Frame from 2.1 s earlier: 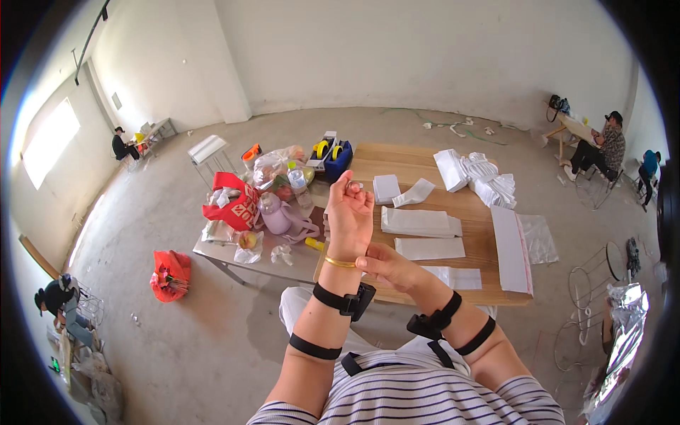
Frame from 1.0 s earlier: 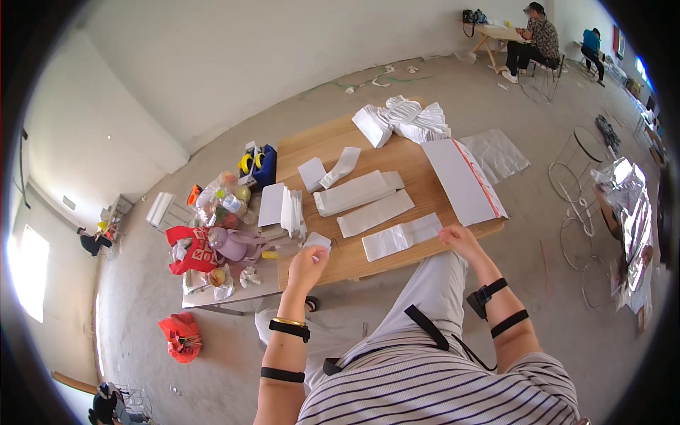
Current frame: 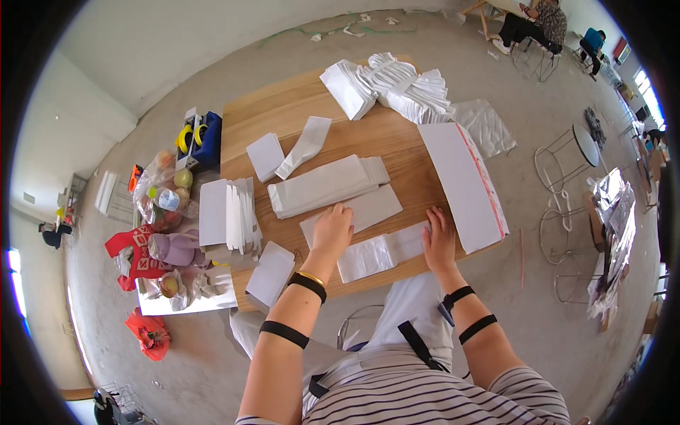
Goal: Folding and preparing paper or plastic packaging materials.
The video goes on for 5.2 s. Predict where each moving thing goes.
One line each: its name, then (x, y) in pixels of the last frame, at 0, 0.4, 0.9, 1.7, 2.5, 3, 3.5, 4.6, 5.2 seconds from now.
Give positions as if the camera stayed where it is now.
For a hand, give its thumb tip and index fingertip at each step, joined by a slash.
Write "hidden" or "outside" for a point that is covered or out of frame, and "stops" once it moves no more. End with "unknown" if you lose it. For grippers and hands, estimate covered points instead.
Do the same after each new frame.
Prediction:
thin white packaging strip: (356, 214) (356, 213) (354, 208) (351, 264) (339, 267) (336, 269) (336, 270) (336, 274) (341, 274)
left hand: (351, 226)/(350, 216) (350, 218)/(348, 216) (341, 210)/(339, 209) (345, 271)/(343, 265) (352, 266)/(356, 263) (351, 266)/(353, 269) (350, 267)/(348, 273) (353, 277)/(349, 274) (339, 274)/(338, 274)
right hand: (426, 228)/(430, 211) (425, 229)/(430, 212) (383, 230)/(376, 230) (377, 251)/(382, 255) (356, 274)/(366, 266) (358, 271)/(363, 265) (353, 273)/(356, 268) (356, 266)/(361, 266) (365, 260)/(368, 258)

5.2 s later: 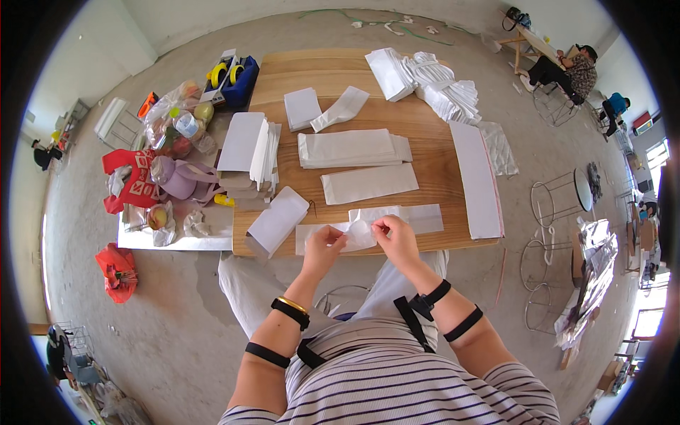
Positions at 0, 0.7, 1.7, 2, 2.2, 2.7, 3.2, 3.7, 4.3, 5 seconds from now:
left hand: (345, 237)/(342, 238) (297, 252)/(293, 257) (299, 235)/(294, 237) (310, 249)/(302, 250) (305, 245)/(293, 237) (308, 239)/(303, 238) (310, 240)/(299, 239) (310, 232)/(300, 231) (402, 249)/(396, 212) (346, 246)/(347, 224)
right hand: (375, 227)/(377, 227) (390, 229)/(395, 237) (391, 222)/(396, 223) (391, 223)/(397, 226) (392, 223)/(398, 226) (391, 225)/(398, 227) (392, 227)/(397, 228) (389, 224)/(398, 229) (432, 222)/(440, 221) (382, 224)/(389, 217)

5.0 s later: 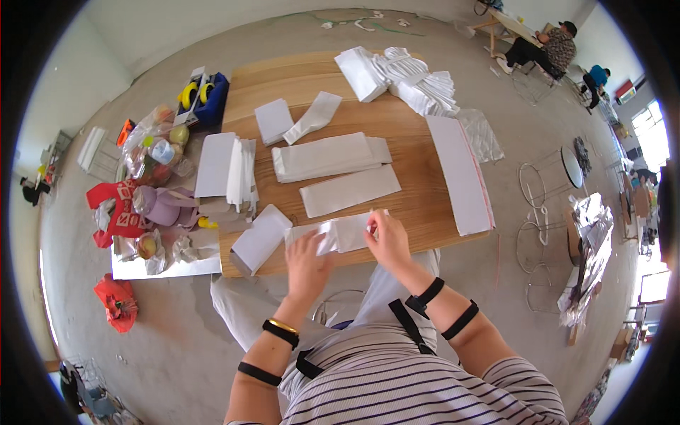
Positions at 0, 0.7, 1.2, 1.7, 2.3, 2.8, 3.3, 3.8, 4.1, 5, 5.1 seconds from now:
thin white packaging strip: (335, 234) (335, 234) (336, 236) (332, 236) (336, 234) (345, 232) (370, 226) stops
left hand: (332, 257)/(330, 235) (375, 256)/(368, 228) (387, 256)/(378, 219) (384, 260)/(391, 232) (300, 249)/(291, 247) (323, 234)/(317, 235) (338, 249)/(323, 227) unknown
right hand: (367, 230)/(373, 223) (384, 225)/(391, 224) (402, 232)/(406, 233) (401, 232)/(406, 233) (372, 234)/(376, 234) (339, 243)/(345, 233) (397, 223)/(397, 217) (404, 224)/(405, 216) (407, 223)/(406, 219) (340, 258)/(341, 222) (339, 258)/(342, 222)

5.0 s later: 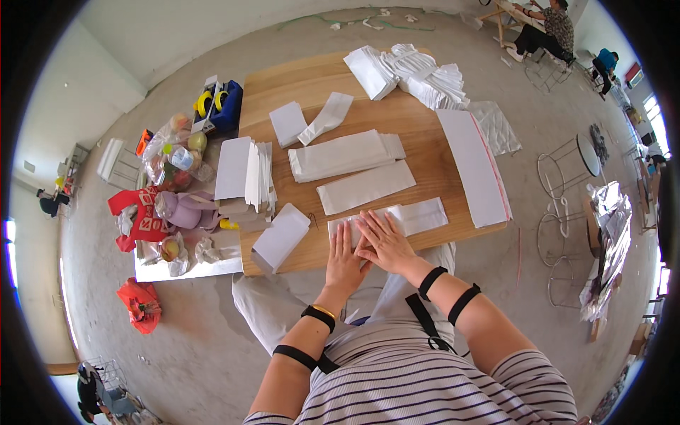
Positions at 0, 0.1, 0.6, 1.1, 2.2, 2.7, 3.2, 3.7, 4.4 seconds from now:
left hand: (372, 262)/(365, 228) (371, 262)/(364, 227) (358, 258)/(328, 227) (372, 246)/(339, 215) (380, 253)/(367, 218) (379, 256)/(367, 223) (344, 234)/(342, 214) (343, 230)/(340, 215) (353, 253)/(348, 237)
right hand: (358, 254)/(359, 219) (358, 254)/(360, 218) (358, 256)/(361, 218) (376, 229)/(386, 196) (399, 224)/(407, 223) (381, 238)/(381, 215) (396, 241)/(401, 235) (415, 243)/(418, 242) (426, 239)/(434, 239)

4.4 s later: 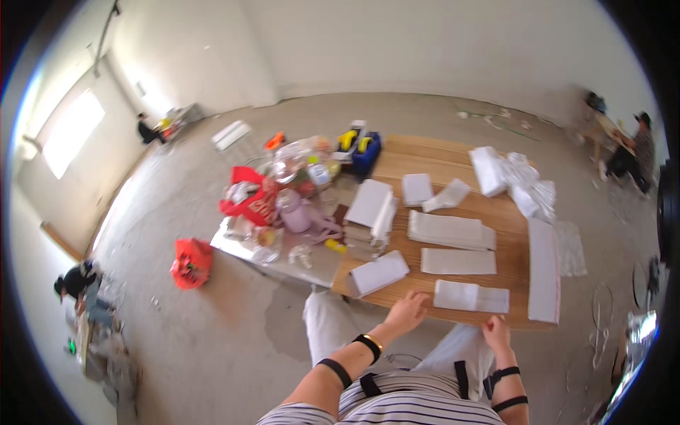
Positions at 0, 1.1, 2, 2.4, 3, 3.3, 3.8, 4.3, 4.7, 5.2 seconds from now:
thin white packaging strip: (458, 261) (458, 261) (455, 263) (456, 264) (457, 250) (456, 243) (432, 239) (422, 290) (442, 292) (437, 293)
left hand: (424, 311)/(426, 296) (436, 275)/(436, 272) (457, 270)/(458, 265) (454, 265)/(451, 263) (447, 248)/(444, 247) (441, 240)/(438, 240) (404, 232)/(404, 230) (370, 278)/(370, 276) (406, 304)/(408, 295) (402, 316)/(407, 290)
right hand: (482, 324)/(489, 327) (482, 326)/(490, 327) (473, 331)/(480, 334) (472, 331)/(480, 334) (475, 303)/(467, 310) (449, 270)/(458, 265) (446, 255)/(451, 258) (458, 303)/(459, 308) (466, 311)/(466, 316) (461, 311)/(462, 315)

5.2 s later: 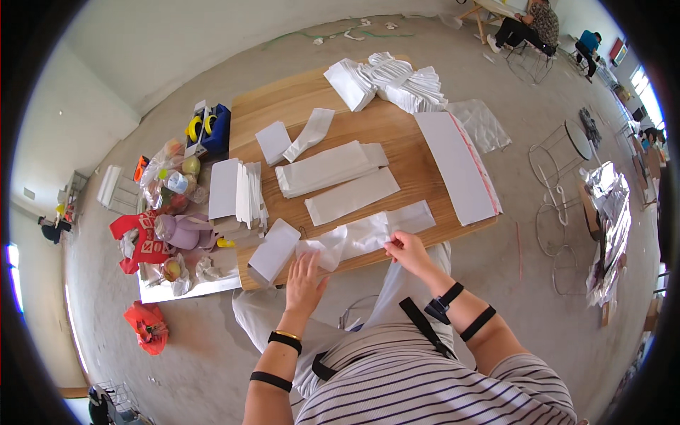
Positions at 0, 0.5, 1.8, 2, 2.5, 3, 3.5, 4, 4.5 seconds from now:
folded white packaging strip: (410, 218) (410, 218) (410, 218) (410, 218) (403, 220) (406, 220) (411, 219) (360, 227) (375, 228)
thin white packaging strip: (346, 240) (348, 238) (348, 237) (352, 237) (337, 243) (341, 243) (338, 242) (310, 249) (308, 251)
left hand: (327, 278)/(315, 251) (328, 264)/(315, 246) (345, 251)/(339, 239) (327, 244)/(321, 238) (329, 254)/(318, 228) (403, 251)/(390, 220) (379, 254)/(361, 222) (356, 254)/(330, 226) (346, 260)/(320, 232)
right hand: (384, 243)/(388, 246) (386, 237)/(392, 240) (369, 250)/(365, 239) (368, 248)/(364, 238) (408, 221)/(411, 212) (429, 219)/(436, 219) (430, 219)/(438, 211) (366, 232)/(374, 221) (352, 241)/(359, 234)

